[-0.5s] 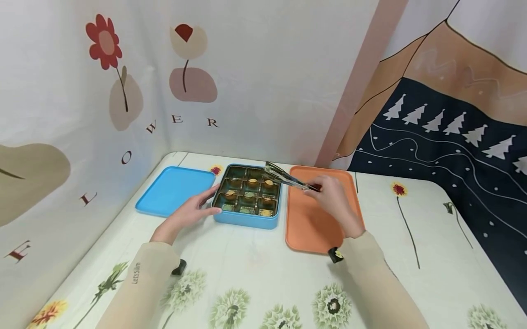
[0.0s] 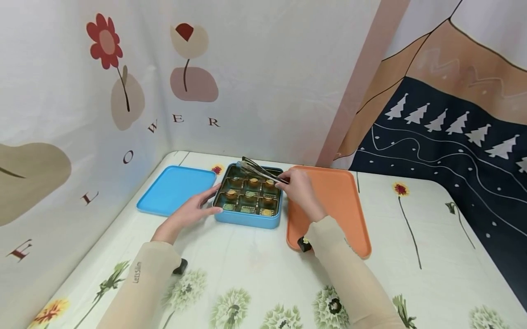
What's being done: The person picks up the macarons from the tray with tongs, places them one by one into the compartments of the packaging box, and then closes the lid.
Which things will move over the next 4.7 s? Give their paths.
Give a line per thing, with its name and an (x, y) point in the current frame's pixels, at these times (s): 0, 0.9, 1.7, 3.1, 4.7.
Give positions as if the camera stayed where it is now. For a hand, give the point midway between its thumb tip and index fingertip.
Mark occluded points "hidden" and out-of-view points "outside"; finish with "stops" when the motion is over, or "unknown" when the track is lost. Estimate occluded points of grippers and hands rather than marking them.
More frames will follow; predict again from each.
metal tongs: (266, 173) (304, 173) (370, 219) (380, 229) (380, 229)
blue square box lid: (176, 190) (176, 190) (176, 190) (179, 192) (185, 175)
right hand: (268, 182) (310, 186) (372, 228) (196, 236) (210, 188)

